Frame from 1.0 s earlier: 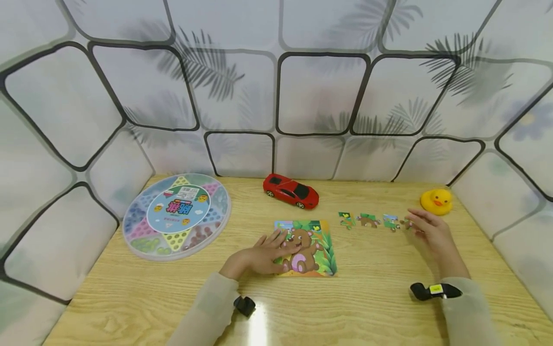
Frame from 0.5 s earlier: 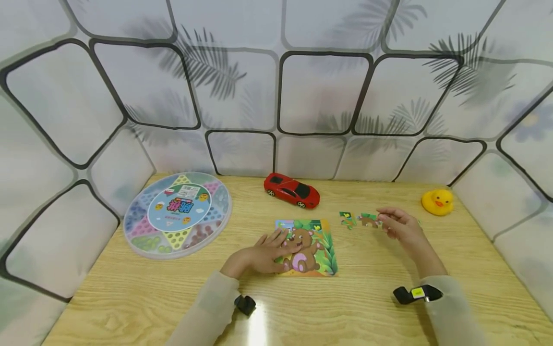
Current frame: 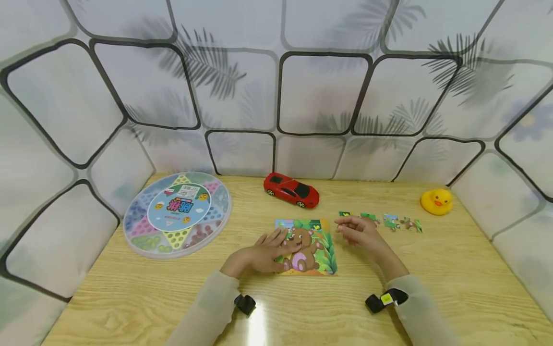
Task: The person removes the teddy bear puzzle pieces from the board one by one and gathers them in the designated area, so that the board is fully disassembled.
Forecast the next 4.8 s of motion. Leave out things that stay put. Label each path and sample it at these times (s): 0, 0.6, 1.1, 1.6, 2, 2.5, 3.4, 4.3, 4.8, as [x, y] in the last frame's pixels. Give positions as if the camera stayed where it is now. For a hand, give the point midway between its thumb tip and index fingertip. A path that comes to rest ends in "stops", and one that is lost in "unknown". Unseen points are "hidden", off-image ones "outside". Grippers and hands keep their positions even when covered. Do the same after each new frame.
brown bear-face puzzle piece: [302, 241] [302, 241] [302, 241] [302, 243] [303, 242] [302, 242] [302, 240] [305, 239] [332, 237]
right hand: [338, 225] [310, 240] [307, 241] [307, 242] [307, 242] [308, 239] [310, 237] [314, 234] [338, 230]

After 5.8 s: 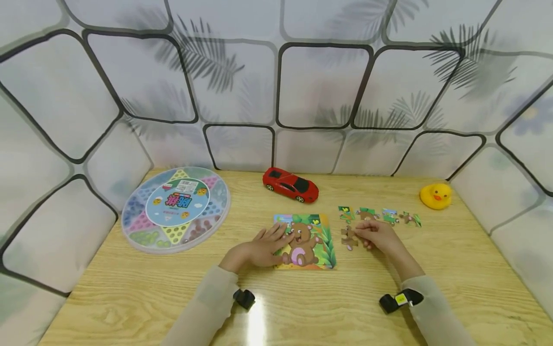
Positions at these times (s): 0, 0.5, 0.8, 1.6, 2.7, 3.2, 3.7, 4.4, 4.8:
right hand: [354, 230] [355, 229] [352, 227] [319, 234] [299, 241] [299, 241] [298, 239] stops

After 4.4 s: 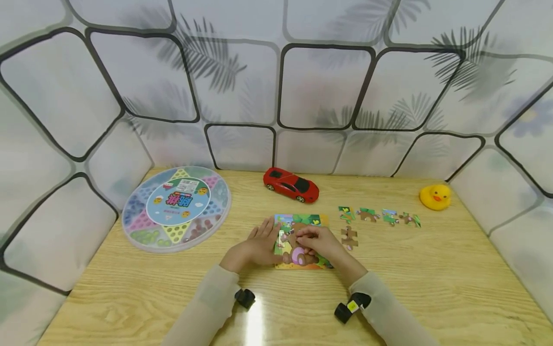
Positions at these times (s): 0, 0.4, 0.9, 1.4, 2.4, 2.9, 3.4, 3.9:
brown and green bear-arm puzzle piece: [288, 238] [288, 239] [288, 239] [289, 237] [311, 233] [340, 229] [366, 230] [370, 233]
right hand: [297, 237] [296, 237] [297, 237] [297, 236] [321, 231] [347, 226] [372, 227] [379, 231]

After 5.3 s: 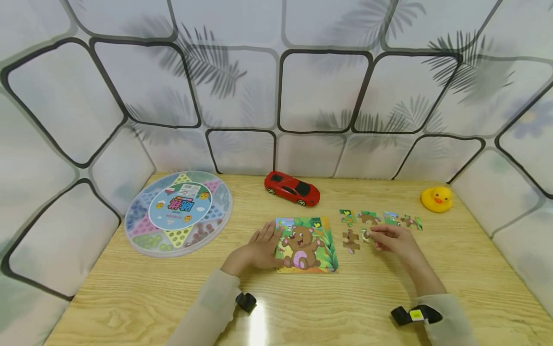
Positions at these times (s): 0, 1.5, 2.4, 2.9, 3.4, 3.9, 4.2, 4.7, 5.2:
green leafy corner puzzle piece: [327, 260] [327, 260] [326, 260] [326, 259] [326, 257] [338, 247] [362, 239] [395, 237] [396, 238]
right hand: [370, 231] [327, 256] [327, 256] [328, 254] [328, 249] [342, 241] [366, 234] [397, 231] [399, 233]

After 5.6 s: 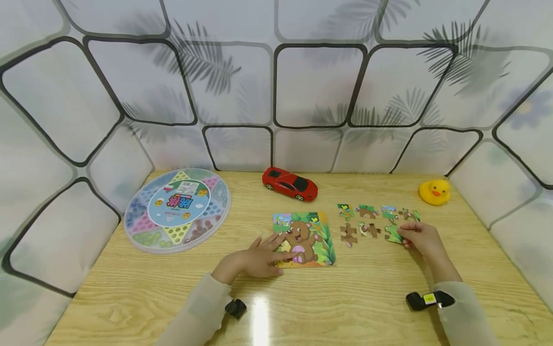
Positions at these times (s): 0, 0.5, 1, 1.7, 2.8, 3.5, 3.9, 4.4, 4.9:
right hand: [396, 230] [396, 230] [390, 223] [346, 232] [309, 251] [309, 253] [309, 253] [309, 252] [311, 247]

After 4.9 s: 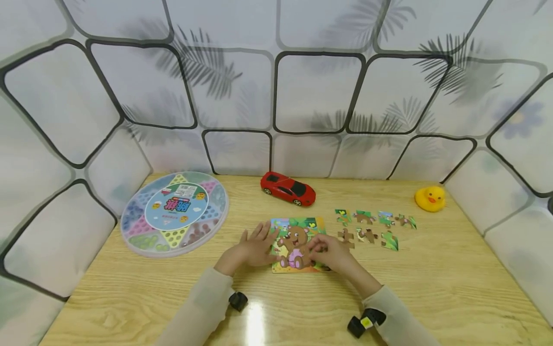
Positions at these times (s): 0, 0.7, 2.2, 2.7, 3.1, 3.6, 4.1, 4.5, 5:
pink and brown bear-belly puzzle piece: [302, 257] [316, 250] [413, 240] stops
right hand: [309, 252] [323, 242] [420, 234] [421, 236] [422, 235] [415, 230] [383, 221] [341, 225] [300, 244]

